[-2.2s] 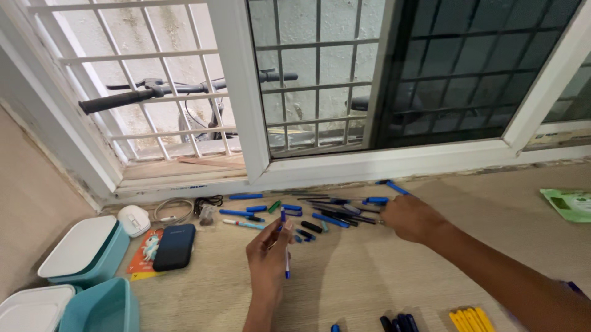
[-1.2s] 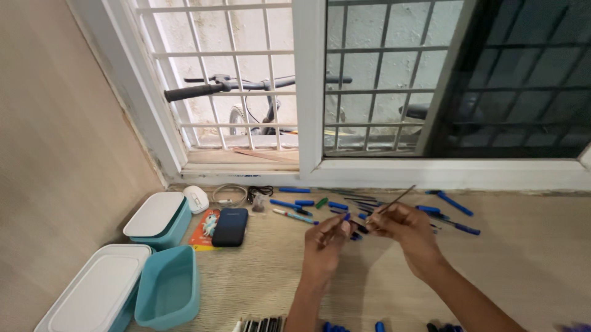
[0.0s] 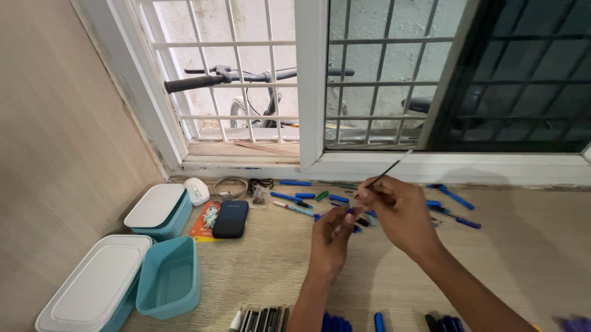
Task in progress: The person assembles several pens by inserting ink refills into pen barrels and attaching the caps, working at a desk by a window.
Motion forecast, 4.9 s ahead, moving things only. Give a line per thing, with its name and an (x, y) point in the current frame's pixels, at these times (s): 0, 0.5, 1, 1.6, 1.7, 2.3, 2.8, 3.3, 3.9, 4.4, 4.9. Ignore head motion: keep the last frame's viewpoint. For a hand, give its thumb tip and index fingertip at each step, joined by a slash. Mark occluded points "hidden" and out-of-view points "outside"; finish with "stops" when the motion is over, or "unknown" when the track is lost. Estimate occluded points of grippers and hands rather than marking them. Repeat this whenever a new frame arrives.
thin ink refill: (385, 172) (371, 179) (386, 195) (383, 197) (383, 197) (364, 202) hidden hidden hidden hidden hidden
left hand: (351, 215)/(358, 209) (350, 214)/(356, 206) (351, 217)/(356, 207) (352, 218)/(355, 207) (353, 218)/(357, 210) (354, 217)/(356, 209) (352, 214)/(357, 205) (350, 214)/(354, 210) (350, 217)/(353, 215) (333, 210)/(343, 209) (318, 209)/(328, 202)
right hand: (363, 190)/(360, 190) (385, 195)/(381, 186) (412, 187)/(407, 187) (412, 191)/(401, 187) (410, 191)/(400, 187) (381, 190)/(370, 179) (369, 206)/(370, 172) (434, 227)/(436, 224) (438, 232)/(448, 218) (440, 234)/(448, 219) (440, 228)/(445, 225)

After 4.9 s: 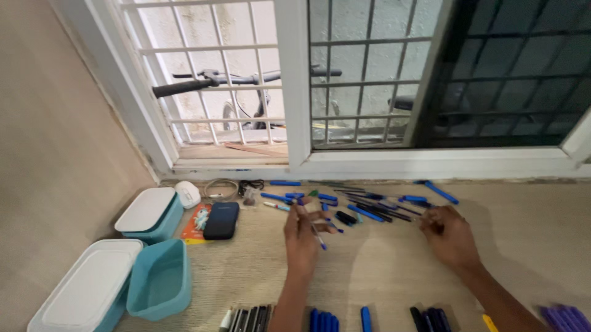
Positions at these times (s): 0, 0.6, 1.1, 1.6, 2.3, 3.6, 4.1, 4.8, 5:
clear pen barrel with blue ends: (312, 225) (317, 228) (301, 228) (305, 214) (324, 220) (331, 222) stops
small blue pen tip: (340, 231) (340, 231) (340, 231) (349, 223) (362, 213) (359, 212) (356, 215) stops
left hand: (302, 208)/(312, 202) (301, 207)/(315, 204) (290, 206)/(299, 201) (312, 206)/(315, 200) (339, 218)/(342, 208) (347, 221)/(348, 215) stops
right hand: (420, 223)/(426, 219) (434, 225)/(426, 221) (402, 230)/(401, 224) (337, 236)/(334, 223) (366, 212)/(363, 203) (366, 211)/(363, 203) (361, 218)/(358, 207) (361, 220)/(361, 209) (359, 223)/(359, 213)

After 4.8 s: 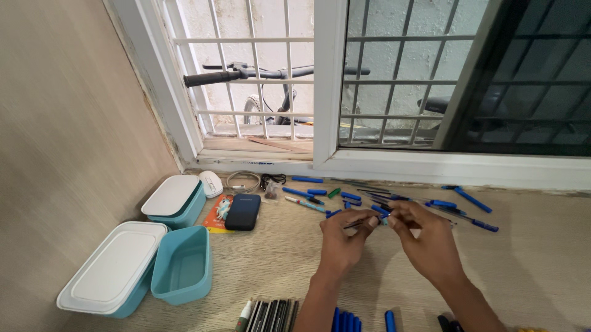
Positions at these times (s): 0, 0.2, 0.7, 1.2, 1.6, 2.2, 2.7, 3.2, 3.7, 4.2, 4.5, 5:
clear pen barrel with blue ends: (358, 222) (359, 223) (361, 224) (361, 224) (362, 225) (363, 224) (364, 225) stops
small blue pen tip: (389, 216) (386, 218) (387, 219) (387, 221) (387, 222) (391, 220) (392, 223) (393, 224) stops
left hand: (375, 220)/(377, 214) (378, 220)/(379, 216) (381, 224)/(383, 217) (380, 225)/(382, 218) (382, 227)/(383, 220) (382, 226)/(381, 224) (380, 226)/(379, 222) (382, 228)/(380, 223) (383, 227)/(382, 225) (384, 229)/(382, 228) (384, 230)/(382, 229) (379, 230)/(376, 227)
right hand: (390, 221)/(391, 209) (388, 224)/(388, 214) (391, 221)/(393, 223) (393, 224)/(392, 217) (393, 223)/(394, 219) (395, 218)/(397, 221) (396, 224)/(396, 225) (394, 224)/(394, 227) (393, 227)/(392, 226) (394, 227)/(395, 232) stops

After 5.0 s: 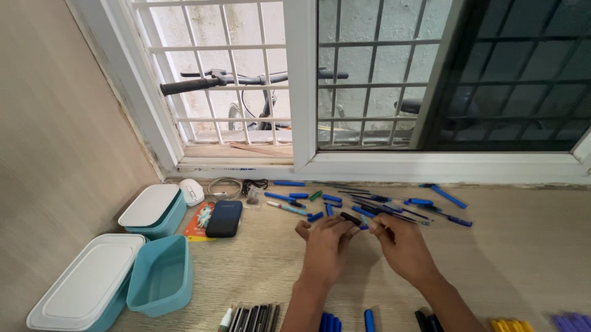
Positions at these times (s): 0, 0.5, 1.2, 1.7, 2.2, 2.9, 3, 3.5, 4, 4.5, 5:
clear pen barrel with blue ends: (344, 228) (350, 226) (299, 210) (316, 218) (316, 207) (329, 212) (329, 213) (368, 205) (424, 226) (450, 236) (481, 245)
blue pen cap: hidden hidden (393, 207) (393, 207) (393, 207) (393, 207) (393, 207) (437, 193) (521, 224) (528, 230) (544, 235)
left hand: (356, 229)/(353, 226) (358, 227)/(357, 224) (294, 207)/(308, 207) (309, 205)/(317, 203) (318, 202)/(323, 205) (337, 216)/(333, 207) (337, 217)/(335, 207) (382, 211)/(388, 195) (450, 232)/(449, 217) (482, 240)/(481, 225) (487, 253)/(475, 183)
right hand: (370, 226)/(374, 232) (383, 217)/(377, 234) (402, 255)/(396, 244) (412, 257)/(393, 243) (410, 249)/(393, 244) (403, 208)/(398, 199) (405, 206)/(397, 198) (435, 201)/(431, 191) (501, 224)/(484, 210) (507, 232)/(489, 216) (535, 233)/(525, 212)

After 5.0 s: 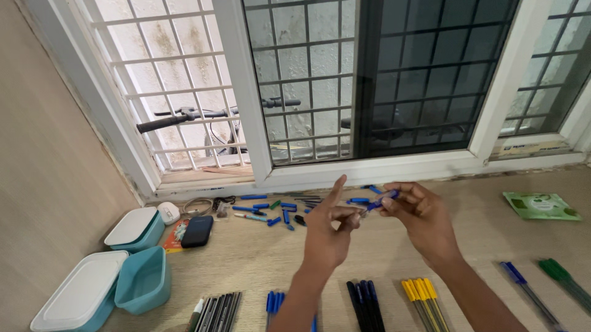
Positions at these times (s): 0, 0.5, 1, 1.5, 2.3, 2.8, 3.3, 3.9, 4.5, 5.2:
clear pen barrel with blue ends: (356, 213) (378, 206) (439, 217) (538, 228) (568, 285) (572, 291) (564, 294) (566, 297) (552, 277) (545, 315)
blue pen cap: (383, 200) (400, 197) (412, 190) (511, 201) (544, 262) (551, 266) (546, 274) (544, 273) (543, 263) (520, 286)
left hand: (358, 217)/(344, 173) (377, 210)/(365, 164) (430, 212)/(395, 176) (508, 212)/(490, 191) (516, 256)/(518, 253) (531, 267)/(517, 261) (532, 264)/(524, 263) (536, 263)/(512, 250) (466, 239)/(471, 240) (358, 241)/(363, 239)
right hand: (386, 201)/(384, 189) (398, 203)/(396, 177) (454, 232)/(448, 216) (548, 255)/(547, 244) outside/(587, 307) (571, 313)/(574, 305) (559, 312)/(557, 308) (554, 311)/(569, 297) (520, 297)/(537, 275) (376, 285)/(395, 259)

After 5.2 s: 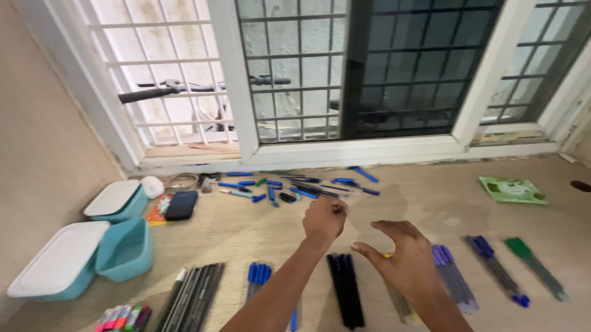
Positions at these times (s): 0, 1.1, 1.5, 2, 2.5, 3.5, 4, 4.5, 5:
light blue and white pen: (237, 193) (237, 193) (237, 193) (237, 193) (237, 193) (241, 193) (253, 201) (263, 207) (251, 203)
left hand: (343, 211)/(348, 209) (253, 213)/(252, 210) (244, 207)/(243, 203) (234, 196)/(232, 194) (224, 190)/(223, 189) (222, 189)/(221, 189) (231, 182)/(238, 185) (245, 190)/(255, 192) (239, 194)/(251, 194)
right hand: (358, 247)/(376, 224) (292, 240)/(297, 230) (287, 229)/(288, 221) (266, 210)/(261, 206) (252, 195)/(251, 192) (247, 191)/(246, 185) (259, 202)/(259, 201) (288, 210)/(291, 211) (314, 223)/(319, 223)

